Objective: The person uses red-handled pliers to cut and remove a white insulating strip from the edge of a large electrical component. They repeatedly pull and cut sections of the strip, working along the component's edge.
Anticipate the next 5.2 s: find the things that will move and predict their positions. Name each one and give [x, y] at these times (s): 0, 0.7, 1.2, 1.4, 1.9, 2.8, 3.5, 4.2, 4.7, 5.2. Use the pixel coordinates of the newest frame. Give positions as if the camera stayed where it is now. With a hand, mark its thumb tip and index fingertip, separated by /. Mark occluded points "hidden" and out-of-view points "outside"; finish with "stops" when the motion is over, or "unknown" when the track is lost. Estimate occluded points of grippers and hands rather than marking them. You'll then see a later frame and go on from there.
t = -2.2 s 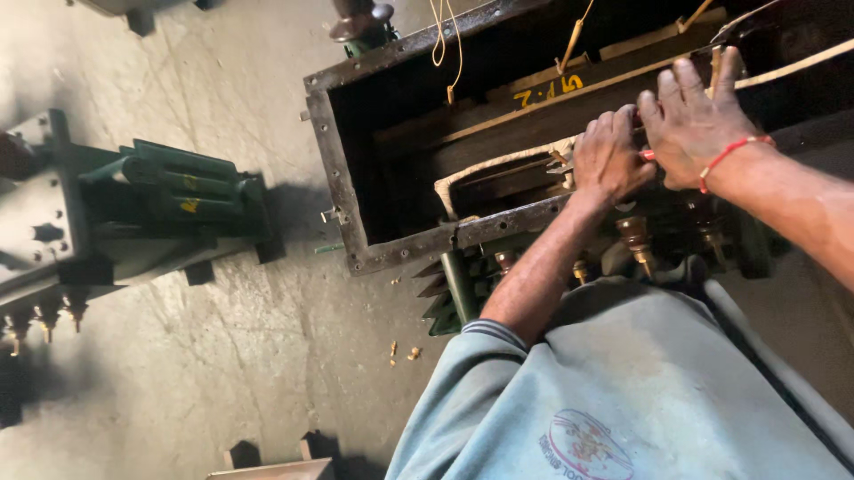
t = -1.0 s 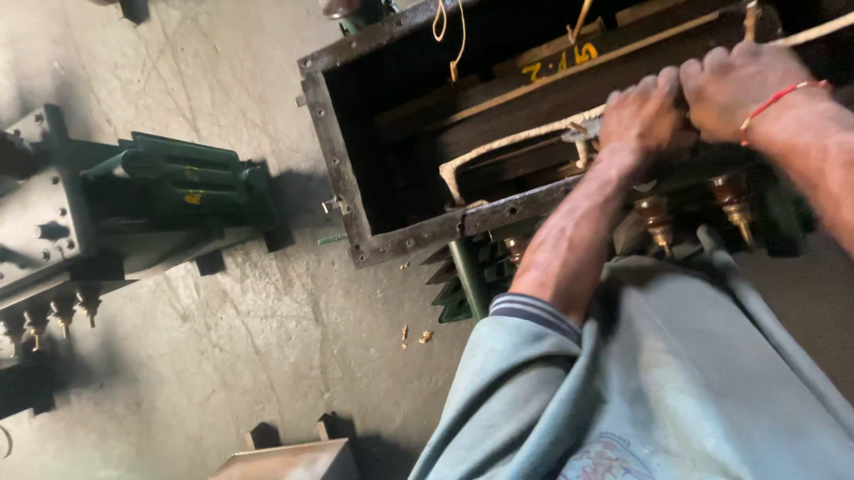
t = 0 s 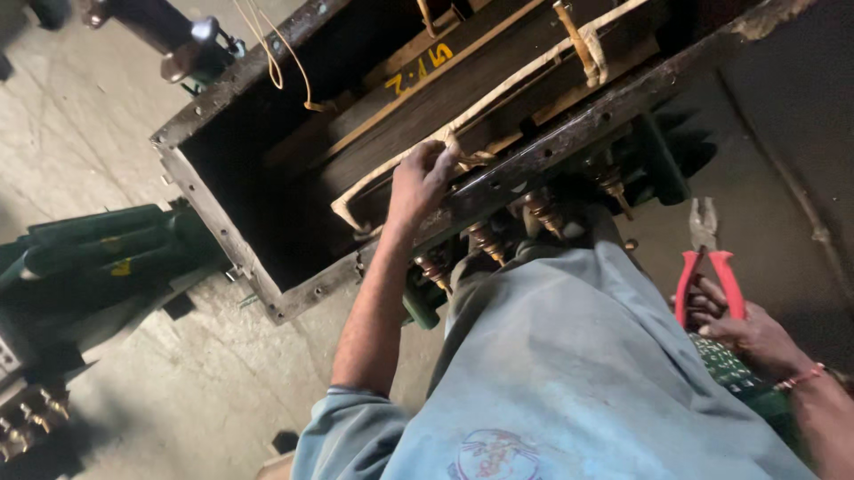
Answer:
red-handled pliers: [706, 264] [801, 76] [785, 17] hidden hidden hidden hidden hidden hidden hidden
short paper-wrapped wire lead: [472, 159] [478, 153] [469, 155] [461, 160] [461, 159] [434, 164] [435, 168] [440, 173] stops
left hand: [457, 150]/[448, 147] [454, 162]/[450, 163] [446, 172]/[440, 174] [442, 180]/[441, 177] [440, 179]/[438, 176] [429, 181]/[419, 155] [429, 184]/[421, 168] [440, 185]/[420, 157] [447, 190]/[425, 159] [449, 185]/[419, 149]
right hand: [712, 330]/[702, 284] [740, 122]/[803, 75] [728, 84]/[788, 10] [644, 103]/[667, 52] [508, 118]/[505, 107] [438, 165]/[433, 162] [442, 172]/[436, 171] [452, 181]/[443, 171] [445, 167]/[438, 166] [460, 191]/[446, 191]

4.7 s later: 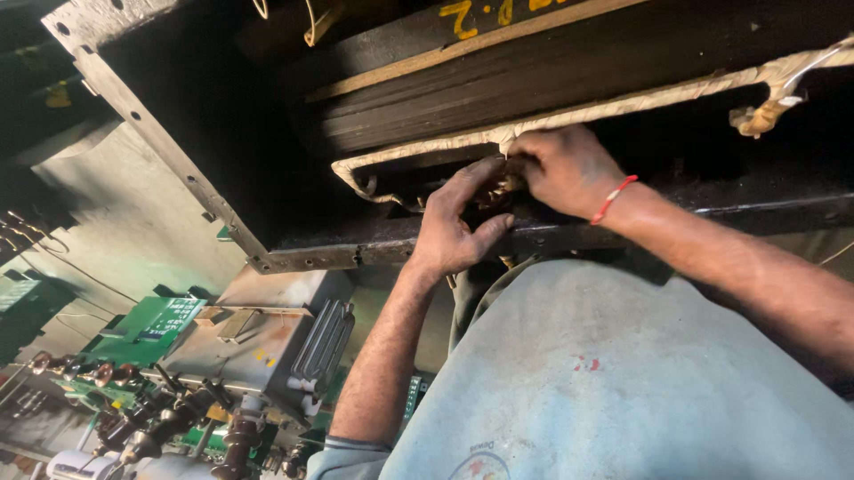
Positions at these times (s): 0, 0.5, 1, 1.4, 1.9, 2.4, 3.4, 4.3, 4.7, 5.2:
short paper-wrapped wire lead: [507, 187] [508, 187] [510, 183] [509, 179] [529, 181] [529, 175] [525, 175] [523, 184] [518, 187] [524, 179]
left hand: [508, 219]/[496, 160] [512, 221]/[492, 147] [505, 209]/[497, 165] [506, 212]/[499, 154] [511, 212]/[493, 155] [499, 178]/[497, 170] [504, 182]/[499, 166] [507, 190]/[495, 147] [501, 202]/[489, 121] [510, 193]/[510, 157]
right hand: [518, 164]/[509, 156] [524, 198]/[506, 186] [527, 199]/[517, 170] [539, 174]/[535, 174] [587, 173]/[586, 164] [665, 269]/[670, 240] [550, 179]/[532, 162] [530, 192]/[525, 178] [528, 191]/[506, 168] [558, 203]/[545, 192]

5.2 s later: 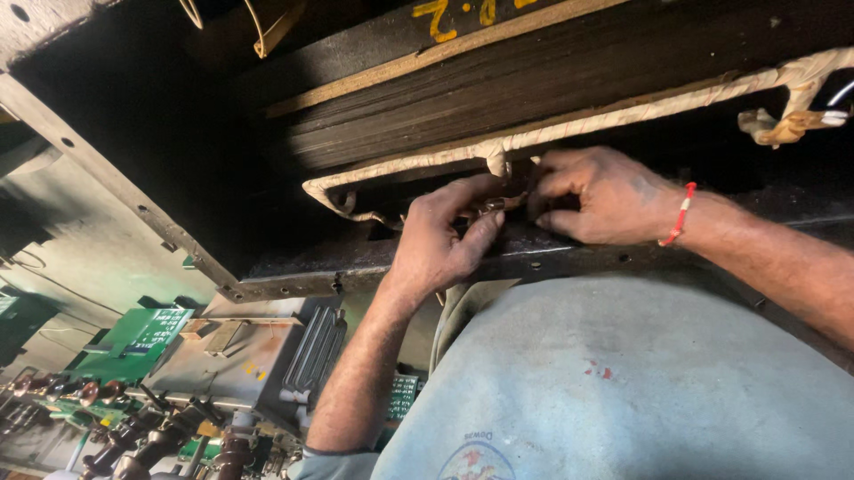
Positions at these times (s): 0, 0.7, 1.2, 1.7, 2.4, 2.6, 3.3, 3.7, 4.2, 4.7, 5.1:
short paper-wrapped wire lead: [511, 201] [500, 213] [511, 203] [523, 193] [517, 187] [530, 183] [516, 192] [515, 194] [514, 196] [519, 187] [526, 197]
left hand: [495, 219]/[495, 180] [488, 233]/[491, 169] [488, 208]/[492, 184] [465, 199]/[468, 186] [495, 177]/[500, 130] [483, 210]/[527, 165] [466, 180]/[483, 152] [528, 169]/[541, 135] [504, 226]/[487, 184] [506, 213]/[489, 186] [496, 211]/[488, 197]
right hand: [548, 224]/[534, 213] [518, 216]/[502, 198] [484, 207]/[459, 184] [555, 177]/[540, 137] [530, 191]/[513, 155] [537, 196]/[520, 161] [539, 178]/[512, 155] [537, 180]/[520, 164] [543, 194]/[532, 188] [550, 178]/[545, 167] [665, 285]/[667, 265]

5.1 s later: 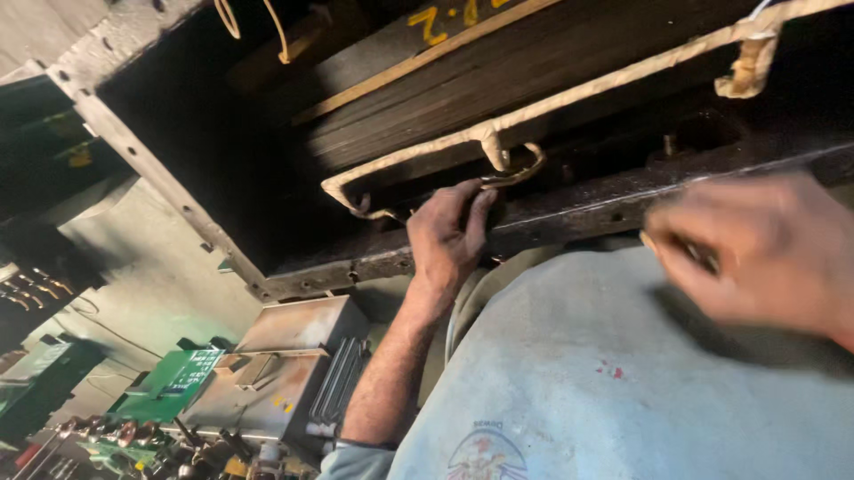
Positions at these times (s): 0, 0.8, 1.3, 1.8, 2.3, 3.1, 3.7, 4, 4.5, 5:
small sliver of insulating paper: hidden hidden hidden hidden hidden hidden hidden [552, 166] [604, 151] [603, 147]
left hand: [491, 191]/[482, 179] [497, 186]/[478, 197] [498, 220]/[467, 170] [503, 188]/[481, 153] [505, 192]/[492, 181] [456, 271]/[445, 249] [493, 190]/[483, 178] [476, 194]/[477, 176] [488, 210]/[488, 183] [474, 186]/[472, 170]
right hand: [658, 245]/[658, 226] [731, 298]/[747, 255] [678, 275]/[689, 246] [606, 216]/[616, 197] [581, 183]/[593, 167] [505, 202]/[517, 163] [526, 181]/[522, 174] [562, 157]/[573, 157] [608, 158]/[626, 164] [602, 154]/[622, 160]

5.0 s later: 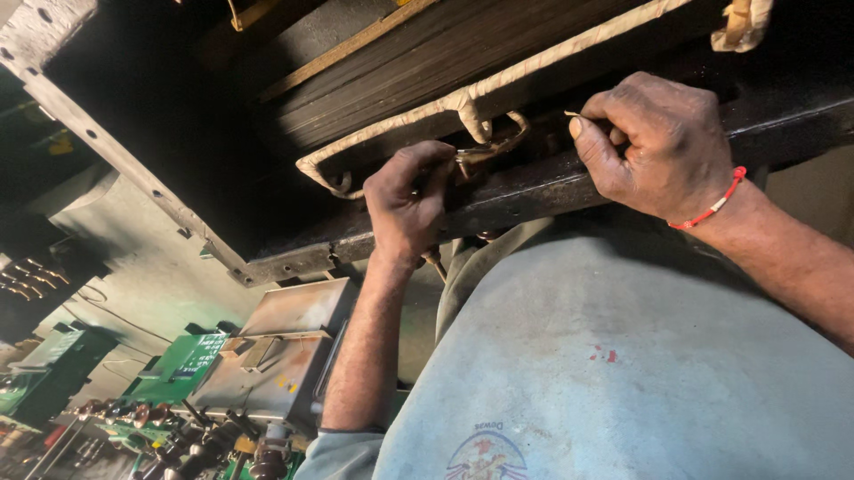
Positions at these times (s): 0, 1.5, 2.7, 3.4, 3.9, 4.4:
short paper-wrapped wire lead: [499, 147] [516, 135] [514, 140] [504, 130] [521, 127] [521, 127]
small sliver of insulating paper: [572, 115] [573, 116] [579, 106] [664, 136] hidden hidden
left hand: [445, 163]/[442, 146] [449, 165]/[453, 146] [476, 164]/[486, 150] [458, 156]/[482, 126] [429, 129]/[429, 99] [455, 351]/[443, 310]
right hand: [572, 122]/[593, 126] [580, 119]/[596, 116] [583, 111]/[602, 115] [675, 139]/[694, 147] outside outside

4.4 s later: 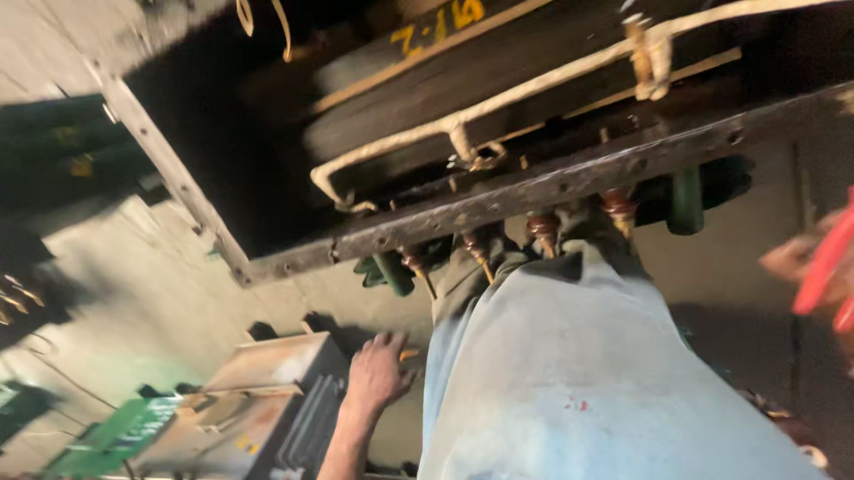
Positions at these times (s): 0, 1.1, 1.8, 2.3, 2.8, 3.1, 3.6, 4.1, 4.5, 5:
red-handled pliers: [834, 253] [507, 228] [446, 226] [450, 238] [451, 241] [455, 237] [460, 224] [463, 229] [453, 221] [498, 245]
short paper-wrapped wire lead: [482, 160] [482, 160] [489, 165] [505, 170] [515, 167] [519, 172] [519, 153] [514, 157] [511, 162] [501, 164]
left hand: [414, 370]/[406, 329] [459, 49]/[455, 51] [460, 145]/[448, 142] unknown
right hand: [794, 265]/[827, 235] [520, 301]/[524, 294] [465, 309]/[458, 287] [451, 289]/[450, 249] [465, 313]/[438, 279] [461, 316]/[445, 289] [465, 304]/[461, 287] [493, 303]/[471, 256] [486, 305]/[464, 260] [562, 323]/[567, 241]

